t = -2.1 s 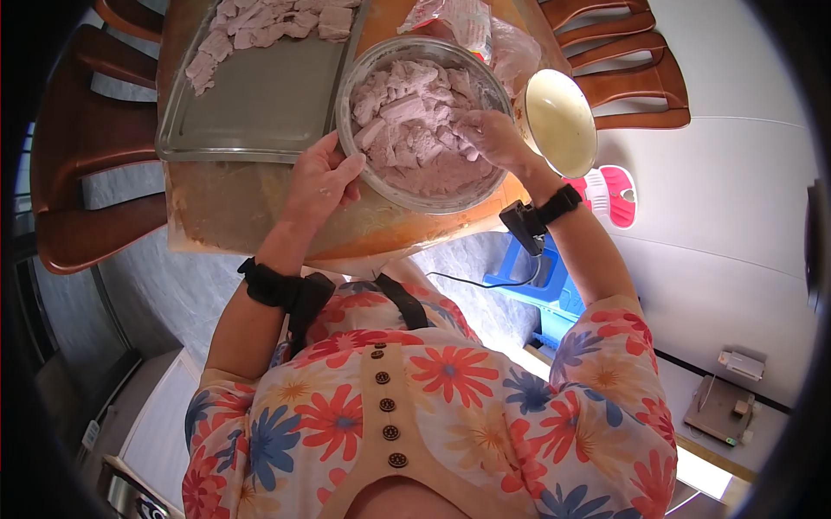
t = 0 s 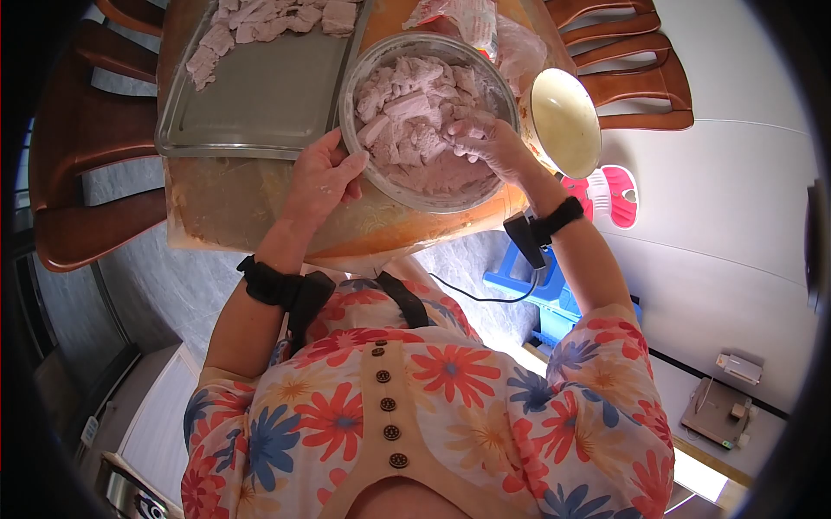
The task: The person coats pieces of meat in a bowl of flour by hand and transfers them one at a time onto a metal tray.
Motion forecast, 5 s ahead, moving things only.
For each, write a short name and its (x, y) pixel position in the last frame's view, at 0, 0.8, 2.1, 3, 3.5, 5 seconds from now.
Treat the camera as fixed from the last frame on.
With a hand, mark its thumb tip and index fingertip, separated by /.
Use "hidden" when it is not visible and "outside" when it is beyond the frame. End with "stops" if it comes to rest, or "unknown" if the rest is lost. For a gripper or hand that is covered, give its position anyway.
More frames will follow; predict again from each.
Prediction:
right hand: (454, 142)/(451, 138) (459, 115)/(455, 123) (441, 155)/(444, 139) (455, 112)/(458, 100) (440, 132)/(442, 118) (437, 136)/(439, 116)

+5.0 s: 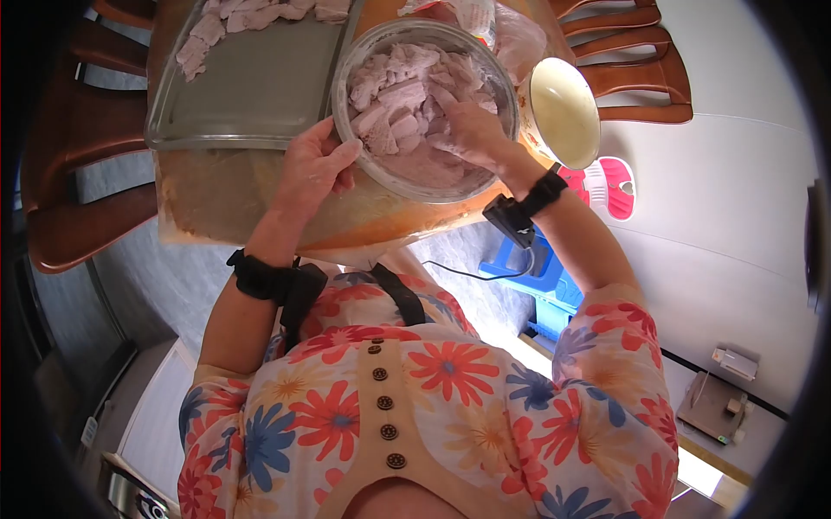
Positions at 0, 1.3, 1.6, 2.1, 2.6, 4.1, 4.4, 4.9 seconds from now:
right hand: (433, 126)/(435, 105) (430, 167)/(427, 157) (438, 166)/(440, 154) (451, 139)/(458, 130) (463, 156)/(472, 146) (477, 139)/(476, 130) (470, 128)/(465, 120) (454, 124)/(456, 110)

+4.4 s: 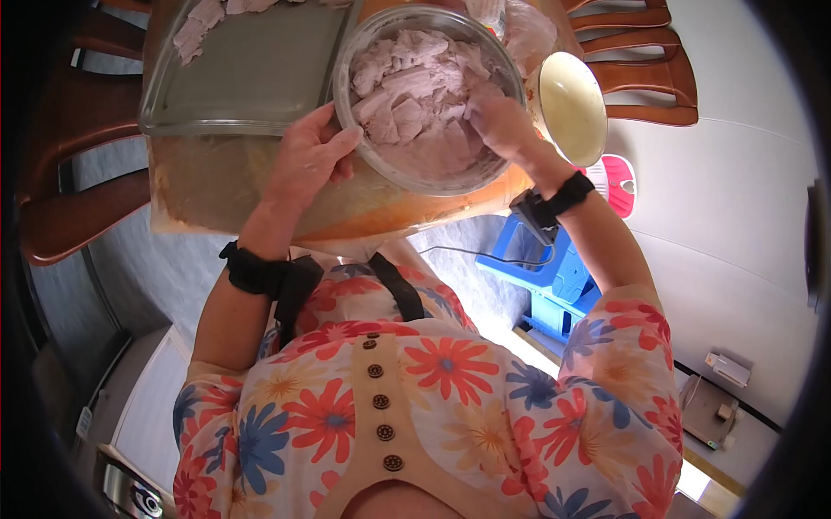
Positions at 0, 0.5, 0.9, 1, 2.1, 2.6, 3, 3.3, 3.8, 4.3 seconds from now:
right hand: (475, 119)/(470, 111) (460, 114)/(461, 100) (476, 98)/(473, 94) (481, 88)/(478, 85) (454, 118)/(456, 98) (459, 112)/(457, 103) (453, 119)/(456, 114) (446, 126)/(455, 115) (449, 116)/(454, 108) (441, 125)/(446, 118)

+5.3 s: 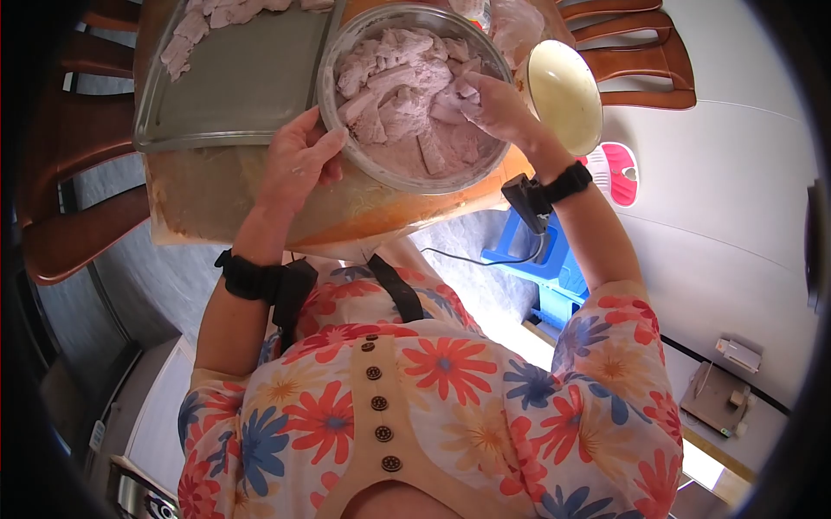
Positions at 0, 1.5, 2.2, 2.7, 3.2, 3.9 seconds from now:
flour-coated squarish meat slice: (451, 104) (448, 118) (453, 111) (447, 121) (449, 131) (280, 95)
left hand: (343, 130)/(349, 117) (342, 129)/(348, 119) (343, 129)/(349, 120) (332, 124)/(326, 104) (446, 129)/(439, 115) (270, 90)/(268, 92)
right hand: (455, 104)/(453, 93) (445, 113)/(452, 105) (445, 116)/(450, 109) (452, 123)/(457, 116) (458, 141)/(452, 129) (466, 136)/(461, 129)

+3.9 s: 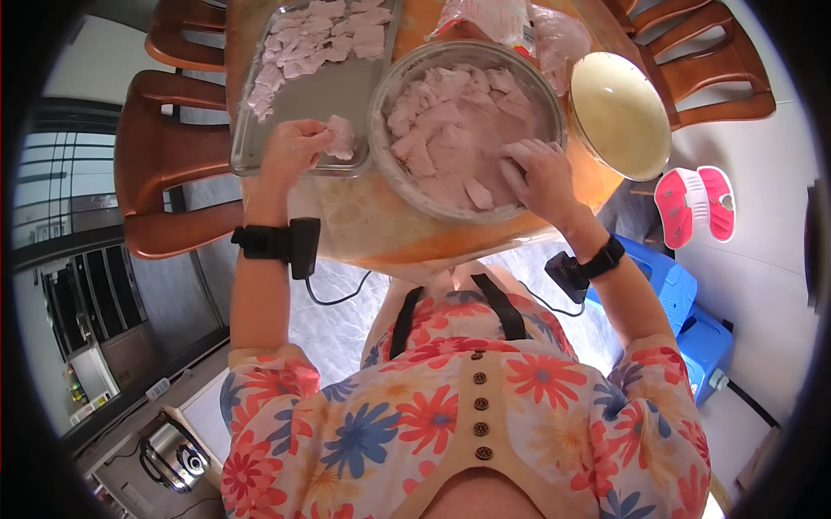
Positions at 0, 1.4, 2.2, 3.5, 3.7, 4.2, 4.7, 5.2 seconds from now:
flour-coated oblong meat slice: (478, 195) hidden (470, 185) (452, 135) (453, 136) (450, 118) (324, 78) (344, 89)
left hand: (330, 133)/(332, 133) (476, 178)/(465, 177) (454, 193)/(452, 186) (433, 134)/(429, 121) (437, 140)/(433, 125) (438, 122)/(432, 110) (320, 73)/(317, 75) (329, 82)/(323, 74)
right hand: (508, 165)/(505, 158) (513, 176)/(513, 167) (491, 184)/(497, 173) (497, 158)/(496, 154) stops

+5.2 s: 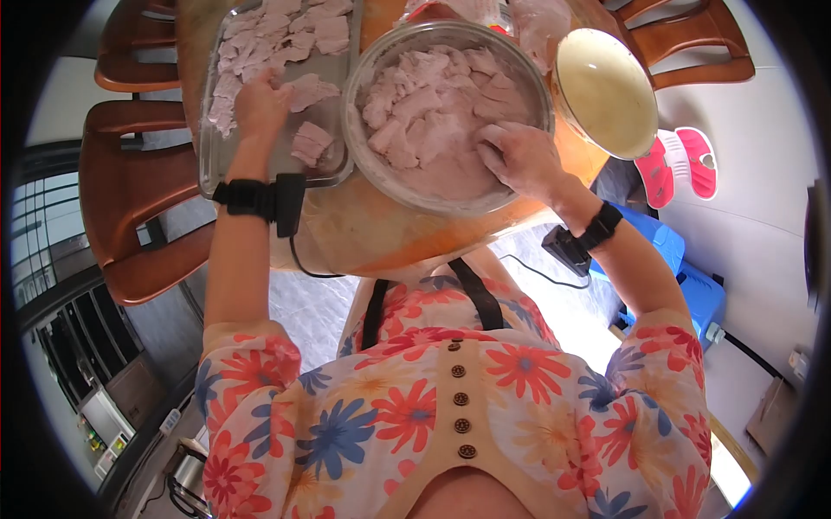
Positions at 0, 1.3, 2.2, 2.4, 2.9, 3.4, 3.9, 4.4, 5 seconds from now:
left hand: (292, 86)/(285, 77) (432, 156)/(438, 147) (391, 135)/(394, 131) (390, 134)/(392, 131) (374, 132)/(376, 126) (376, 130)/(373, 126) (372, 132)/(373, 126) (374, 131)/(375, 127) (407, 153)/(411, 143)
right hand: (484, 148)/(488, 146) (488, 148)/(487, 141) (462, 159)/(456, 151) (479, 150)/(474, 143) (432, 186)/(436, 180) (464, 174)/(473, 164) (458, 159)/(457, 151) (465, 155)/(467, 144) (456, 167)/(456, 167)

